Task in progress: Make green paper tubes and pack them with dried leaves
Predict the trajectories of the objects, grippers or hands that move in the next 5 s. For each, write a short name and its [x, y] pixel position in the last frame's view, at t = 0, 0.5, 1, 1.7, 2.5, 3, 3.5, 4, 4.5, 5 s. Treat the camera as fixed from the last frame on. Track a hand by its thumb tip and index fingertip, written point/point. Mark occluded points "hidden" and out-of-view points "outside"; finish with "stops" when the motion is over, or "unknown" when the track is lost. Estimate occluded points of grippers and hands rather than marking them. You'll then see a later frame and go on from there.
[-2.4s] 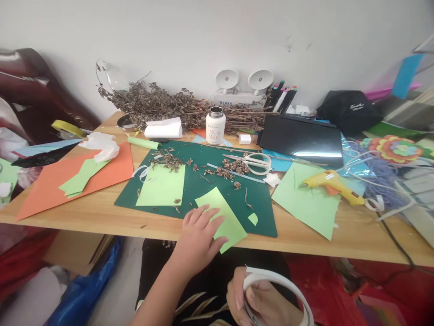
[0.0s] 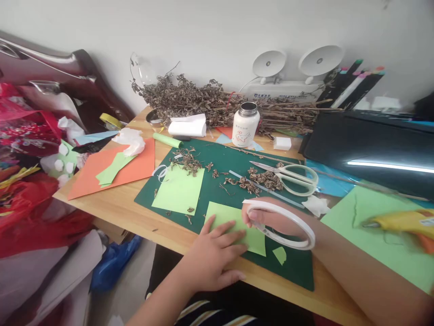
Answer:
white double-sided tape roll: [281, 225] [263, 225] [254, 220] [251, 199] [251, 191] [245, 195] stops
left hand: [246, 278]/[249, 252] [238, 212]/[237, 224] [220, 201]/[215, 209] [204, 194]/[201, 201] [207, 210]/[203, 212] [206, 209]/[203, 213] [206, 210]/[203, 214] [211, 204]/[208, 207] [210, 203]/[207, 210] [215, 202]/[213, 205]
right hand: [246, 213]/[248, 229] [238, 228]/[240, 238] [232, 222]/[233, 224] [252, 211]/[250, 213] [266, 195]/[259, 200] [259, 196]/[259, 205] [256, 197]/[258, 207] [260, 195]/[258, 206] [260, 196]/[260, 208] [263, 196]/[263, 208]

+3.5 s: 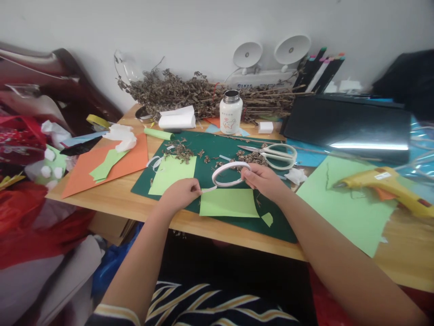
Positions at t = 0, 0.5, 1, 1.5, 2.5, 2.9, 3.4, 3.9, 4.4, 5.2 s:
white double-sided tape roll: [231, 174] [232, 173] [232, 174] [233, 173] [231, 175] [231, 176] [231, 176] [234, 173] [238, 177] [229, 194]
small light green paper rectangle: [229, 203] [229, 203] [229, 204] [228, 205] [227, 204] [228, 206] [228, 207] [229, 206] [227, 205] [217, 214]
left hand: [200, 192]/[197, 196] [204, 186]/[202, 189] [203, 186]/[201, 192] [207, 183]/[205, 187] [206, 184]/[203, 188] [207, 185]/[201, 187] [213, 188]/[204, 187] [209, 185]/[205, 186] stops
right hand: [242, 171]/[245, 182] [244, 168]/[245, 180] [244, 169]/[246, 181] [246, 168]/[248, 181] [243, 171]/[248, 183] [243, 172]/[247, 183] [242, 172]/[247, 182] [244, 169]/[249, 180] [245, 178]/[254, 187] [234, 204]/[248, 209]

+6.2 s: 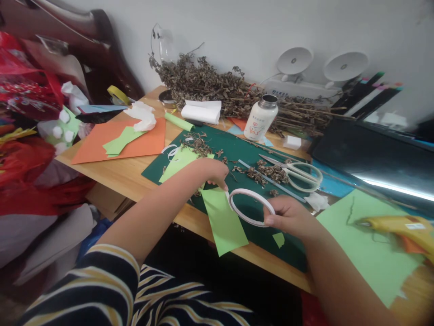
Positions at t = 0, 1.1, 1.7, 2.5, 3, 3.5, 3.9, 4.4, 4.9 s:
white double-sided tape roll: [252, 207] [255, 206] [257, 205] [257, 204] [256, 209] [258, 212] [260, 214] [266, 219] [268, 222]
small light green paper rectangle: [224, 220] [231, 220] [233, 220] [232, 221] [233, 222] [234, 222] [233, 222] [233, 221] [229, 215]
left hand: [229, 191]/[218, 185] [228, 215]/[232, 197] [227, 221]/[231, 195] [230, 226]/[230, 200] [234, 238]/[237, 206] [234, 240]/[241, 208] unknown
right hand: [260, 221]/[271, 226] [264, 217]/[274, 226] [267, 219]/[275, 227] [265, 217]/[275, 226] [260, 223]/[275, 230] [263, 224]/[274, 230] [264, 221]/[275, 232] [265, 208]/[281, 237] [275, 207]/[269, 221]

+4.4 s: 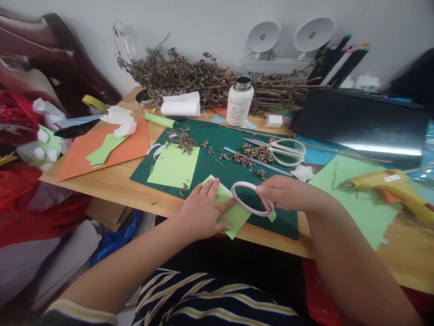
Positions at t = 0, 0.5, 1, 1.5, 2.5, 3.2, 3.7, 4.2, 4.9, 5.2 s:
white double-sided tape roll: [252, 198] [255, 201] [254, 206] [257, 212] [261, 218] [261, 215] [264, 215] [264, 214] [272, 202] [285, 185]
small light green paper rectangle: [226, 207] [221, 202] [220, 202] [220, 204] [219, 203] [219, 203] [219, 203] [219, 198] [221, 199] [242, 217]
left hand: [232, 228]/[236, 198] [240, 242]/[237, 199] [240, 242]/[238, 204] [241, 240]/[243, 206] [243, 243]/[248, 210] [244, 241]/[248, 210] [246, 250]/[251, 213] [254, 216]/[250, 207] [251, 199]/[249, 204] [256, 192]/[252, 193]
right hand: [249, 188]/[269, 213] [259, 186]/[258, 200] [253, 201]/[239, 192] [257, 207]/[243, 201] [257, 212]/[251, 213] [253, 207]/[261, 209] [259, 209]/[260, 212] [257, 205]/[260, 208] [332, 173]/[321, 167] [281, 154]/[279, 143]

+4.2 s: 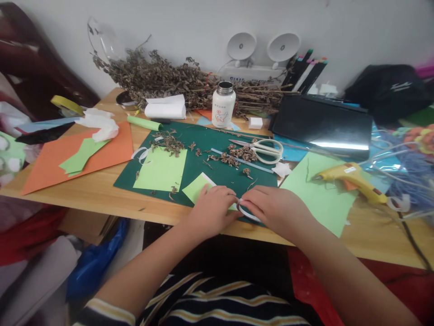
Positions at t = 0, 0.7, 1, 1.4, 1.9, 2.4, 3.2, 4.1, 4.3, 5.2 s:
white double-sided tape roll: [251, 210] [259, 198] [272, 182] [278, 120] [312, 86] [262, 28] [248, 35] hidden hidden hidden
small light green paper rectangle: [208, 199] [210, 200] [231, 214] [272, 229] [263, 207] [243, 176] [263, 167] [278, 184] [283, 186] [289, 189]
scissors with pale handles: [258, 149] [258, 149] [258, 149] [260, 147] [258, 145] [325, 151] [337, 151] [329, 156] [345, 156] [351, 157]
left hand: [242, 213]/[238, 205] [238, 198]/[236, 202] [241, 190]/[238, 191] [221, 156]/[221, 158] [254, 132]/[235, 145] [263, 77]/[210, 95] [278, 60]/[223, 94] [295, 71]/[227, 110] [292, 72]/[225, 108] [291, 70]/[227, 108]
right hand: [243, 202]/[247, 205] [304, 169]/[296, 164] [263, 154]/[261, 144] [259, 149]/[259, 140] [260, 148]/[263, 146] [323, 161]/[310, 157] [345, 172]/[309, 152] [352, 174]/[317, 162] [376, 177]/[333, 165] [384, 181]/[337, 166]

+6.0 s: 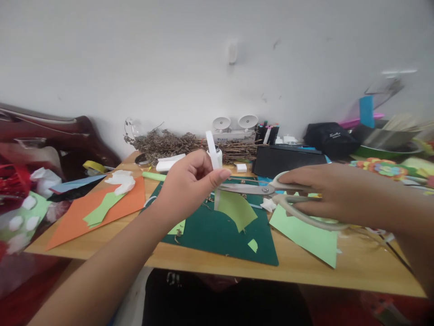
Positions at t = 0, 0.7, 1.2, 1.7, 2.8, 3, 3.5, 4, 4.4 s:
white double-sided tape roll: [213, 153] [211, 156] [209, 157] [200, 189] [205, 200] stops
small light green paper rectangle: [235, 207] [239, 215] [233, 213] [232, 209] [232, 252] [234, 258] [233, 266] [219, 299] [219, 295]
scissors with pale handles: [273, 192] [272, 196] [269, 194] [264, 197] [256, 202] [256, 199] [256, 199] [259, 202] [264, 196]
left hand: [227, 171]/[208, 179] [226, 170]/[208, 184] [223, 167]/[210, 181] [203, 192]/[195, 197] [218, 243]/[226, 246] [220, 247]/[226, 250] [218, 258]/[224, 261] [209, 254]/[199, 276] [208, 256]/[203, 277]
right hand: [288, 204]/[272, 190] [286, 205]/[277, 199] [285, 203]/[278, 198] [271, 205]/[268, 206] [264, 205]/[261, 204] [245, 236]/[236, 227] [240, 256]/[237, 257] [267, 209]/[273, 205] [272, 202]/[275, 199]

